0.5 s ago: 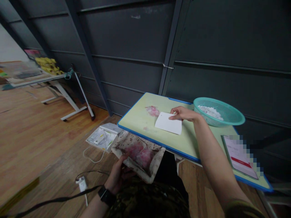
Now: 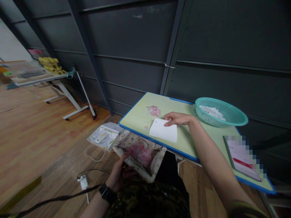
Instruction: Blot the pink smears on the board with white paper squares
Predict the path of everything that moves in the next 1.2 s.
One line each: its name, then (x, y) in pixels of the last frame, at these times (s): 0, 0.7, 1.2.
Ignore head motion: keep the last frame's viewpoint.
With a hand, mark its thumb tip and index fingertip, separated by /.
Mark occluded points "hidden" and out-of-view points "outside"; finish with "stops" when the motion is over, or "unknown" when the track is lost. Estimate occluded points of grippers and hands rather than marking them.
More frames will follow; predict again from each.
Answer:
white paper square: (163, 130) (159, 124) (156, 124)
right hand: (165, 128)/(168, 124) (160, 121)/(162, 119) (158, 118)/(159, 117)

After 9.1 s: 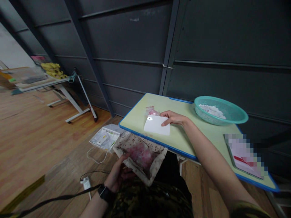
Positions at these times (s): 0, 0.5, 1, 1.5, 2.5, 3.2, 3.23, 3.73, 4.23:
white paper square: (157, 125) (162, 111) (163, 114) (162, 116) (162, 115) (164, 114) (164, 114) (167, 113) (167, 114)
right hand: (162, 127)/(162, 122) (166, 111)/(168, 109) (166, 114)/(167, 112) (165, 116)/(167, 114) (165, 114)/(167, 113) (166, 113)/(168, 112) (167, 112)/(169, 111) (170, 111)/(171, 110) (170, 113)/(171, 111)

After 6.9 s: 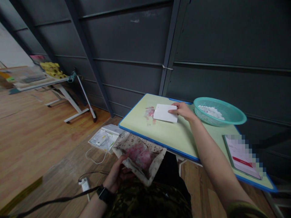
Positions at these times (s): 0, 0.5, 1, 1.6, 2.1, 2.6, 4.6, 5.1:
white paper square: (165, 113) (164, 115) (166, 113) (164, 114) (166, 114) (164, 115) (170, 108) (169, 111)
right hand: (169, 112)/(169, 111) (167, 114)/(168, 113) (169, 113)/(171, 112) (167, 113)/(169, 112) (169, 112)/(170, 111) (168, 114)/(169, 113) (173, 105)/(173, 103) (173, 108)/(172, 107)

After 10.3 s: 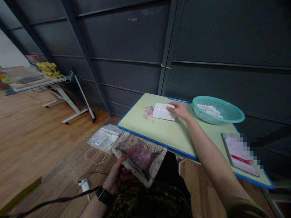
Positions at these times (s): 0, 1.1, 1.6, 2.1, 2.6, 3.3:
white paper square: (164, 112) (165, 113) (161, 118) (166, 122) (167, 122) (170, 114)
right hand: (167, 108)/(166, 107) (168, 110)/(169, 109) (165, 118)/(168, 115) (170, 120)/(172, 116) (170, 121)/(171, 117) (171, 109)/(171, 109)

